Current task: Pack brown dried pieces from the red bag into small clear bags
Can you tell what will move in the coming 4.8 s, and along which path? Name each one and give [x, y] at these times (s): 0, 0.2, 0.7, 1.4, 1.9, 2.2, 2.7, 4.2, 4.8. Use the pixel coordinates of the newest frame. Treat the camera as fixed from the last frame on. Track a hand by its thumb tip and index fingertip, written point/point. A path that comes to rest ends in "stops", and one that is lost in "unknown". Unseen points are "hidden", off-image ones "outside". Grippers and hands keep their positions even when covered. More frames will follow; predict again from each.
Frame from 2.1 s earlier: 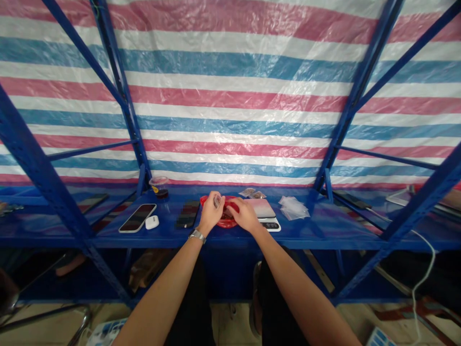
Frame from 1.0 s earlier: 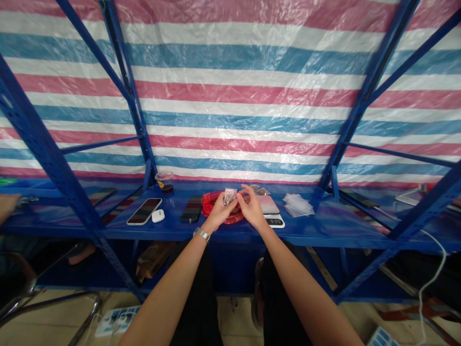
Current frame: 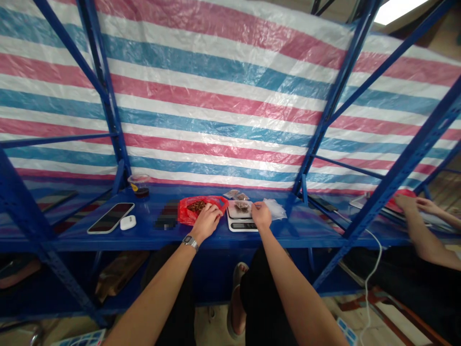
small clear zip bag: [242, 207] [242, 207] [241, 206] [241, 206] [241, 206] [241, 206] [241, 206] [199, 204] [199, 200]
left hand: [221, 216]/[225, 219] [221, 215]/[224, 218] [222, 214]/[227, 217] [220, 217]/[225, 220] [220, 213]/[224, 216] [224, 212]/[228, 211] [223, 201]/[227, 199] [198, 201]/[200, 195] [196, 196]/[197, 190]
right hand: [253, 205]/[254, 205] [253, 205]/[252, 206] [258, 202]/[257, 203] [257, 204]/[255, 205] [255, 199]/[254, 202] [254, 198]/[255, 202] [253, 198]/[254, 203] [208, 200]/[206, 200] [206, 197]/[202, 197]

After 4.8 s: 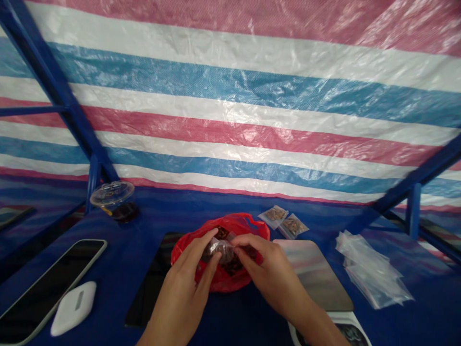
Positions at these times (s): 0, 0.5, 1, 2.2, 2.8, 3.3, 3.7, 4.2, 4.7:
small clear zip bag: [222, 252] [221, 248] [219, 257] [244, 259] [297, 264] [313, 273] stops
left hand: [215, 253]/[216, 230] [213, 246]/[209, 235] [227, 261]/[227, 244] [248, 247]/[255, 243] [236, 244]/[238, 238] [241, 249]/[247, 249] [248, 253]/[254, 253] [257, 262]/[264, 261] [266, 267]/[275, 268]
right hand: [237, 249]/[228, 250] [241, 247]/[233, 238] [242, 245]/[233, 240] [261, 245]/[258, 229] [300, 239]/[292, 226] [336, 227]/[324, 224] [327, 228]/[315, 226] [308, 236]/[296, 236] [300, 241]/[291, 242]

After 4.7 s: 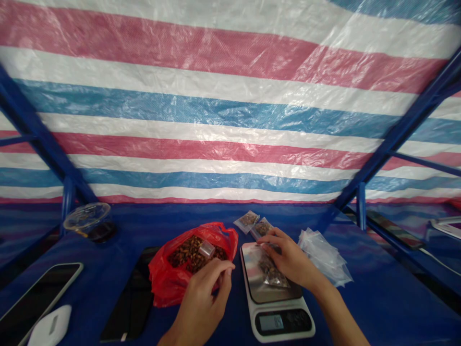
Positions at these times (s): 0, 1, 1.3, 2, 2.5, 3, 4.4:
small clear zip bag: [272, 272] [162, 253] [172, 245] [175, 246] [195, 253] [195, 253] [261, 269]
small clear scoop cup: [207, 250] [205, 252] [204, 249] [203, 243] [193, 248] [193, 249] hidden
left hand: [227, 271]/[236, 271] [178, 244]/[172, 237] [177, 238]/[178, 240] [179, 238]/[178, 234] [188, 254]/[195, 237] [196, 253]/[197, 241] [217, 268]/[207, 233]
right hand: [263, 244]/[257, 246] [210, 250]/[208, 245] [208, 248]/[194, 236] [208, 247]/[205, 241] [209, 250]/[188, 252] [208, 254]/[183, 253] [275, 253]/[275, 260]

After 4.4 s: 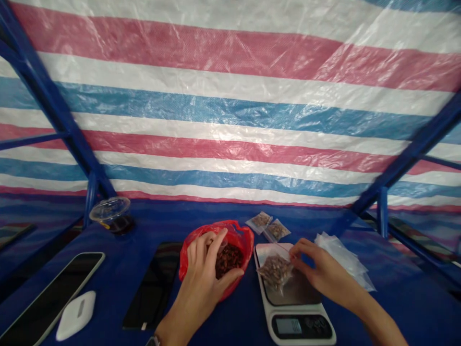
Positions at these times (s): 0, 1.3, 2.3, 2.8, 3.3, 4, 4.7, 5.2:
small clear zip bag: [276, 270] [275, 270] [248, 267] [251, 269] [284, 226] stops
small clear zip bag: hidden hidden hidden hidden hidden [321, 247] [236, 268] [196, 245]
left hand: [232, 265]/[224, 230] [242, 265]/[250, 255] [244, 257]/[249, 258] [239, 258]/[247, 250] [232, 260]/[242, 249] [234, 265]/[245, 259] [244, 272]/[243, 268] [198, 240]/[197, 249]
right hand: [292, 254]/[291, 262] [290, 251]/[288, 257] [253, 254]/[254, 241] [262, 246]/[264, 234] [302, 220]/[299, 218] [326, 237]/[317, 236] [255, 267]/[250, 273] [220, 249]/[214, 242]

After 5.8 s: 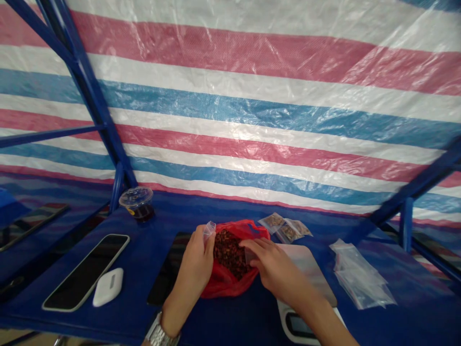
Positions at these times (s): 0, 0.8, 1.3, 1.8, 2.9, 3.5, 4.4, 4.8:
small clear zip bag: [209, 232] [202, 226] [220, 233] [236, 246] [233, 249] [206, 232] [208, 231] [214, 234]
small clear scoop cup: [250, 255] [244, 245] [240, 238] [244, 241] [241, 239] [251, 258] [238, 243] [234, 238]
red plastic bag of brown dried pieces: [232, 258] [235, 259] [238, 262] [238, 262] [238, 262] [238, 262] [241, 255] [244, 258]
left hand: [213, 230]/[215, 229] [210, 221]/[214, 221] [214, 240]/[220, 224] [234, 249]/[240, 231] [245, 252]/[241, 232] [215, 230]/[210, 227] [220, 224]/[222, 231] [226, 229]/[223, 229]
right hand: [256, 259]/[235, 246] [238, 255]/[221, 234] [246, 242]/[242, 222] [255, 248]/[235, 229] [262, 253]/[235, 242] [260, 261]/[237, 248] [243, 249]/[229, 229] [242, 245]/[233, 225]

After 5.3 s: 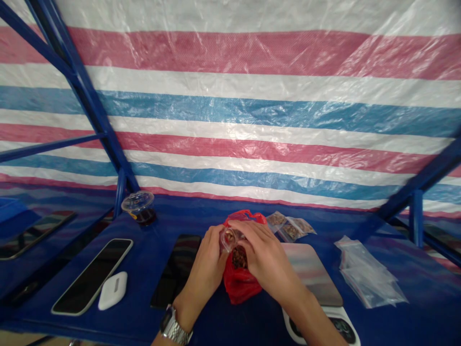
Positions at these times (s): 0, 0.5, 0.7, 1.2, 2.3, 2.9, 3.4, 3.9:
small clear zip bag: [227, 241] [225, 240] [224, 238] [216, 252] [224, 246] [224, 247] [224, 243] [219, 241]
small clear scoop cup: [232, 235] [232, 235] [247, 225] [244, 252] [230, 239] [233, 237] [238, 231] hidden
left hand: [229, 243]/[230, 230] [232, 240]/[230, 229] [230, 238]/[227, 232] [225, 246]/[222, 252] [223, 245]/[228, 236] [226, 247]/[229, 233] [228, 242]/[226, 235] [223, 245]/[217, 231]
right hand: [248, 240]/[229, 222] [242, 238]/[225, 223] [251, 234]/[239, 221] [258, 260]/[233, 245] [244, 245]/[229, 229] [243, 246]/[224, 229] [248, 239]/[234, 225] [233, 252]/[226, 253]

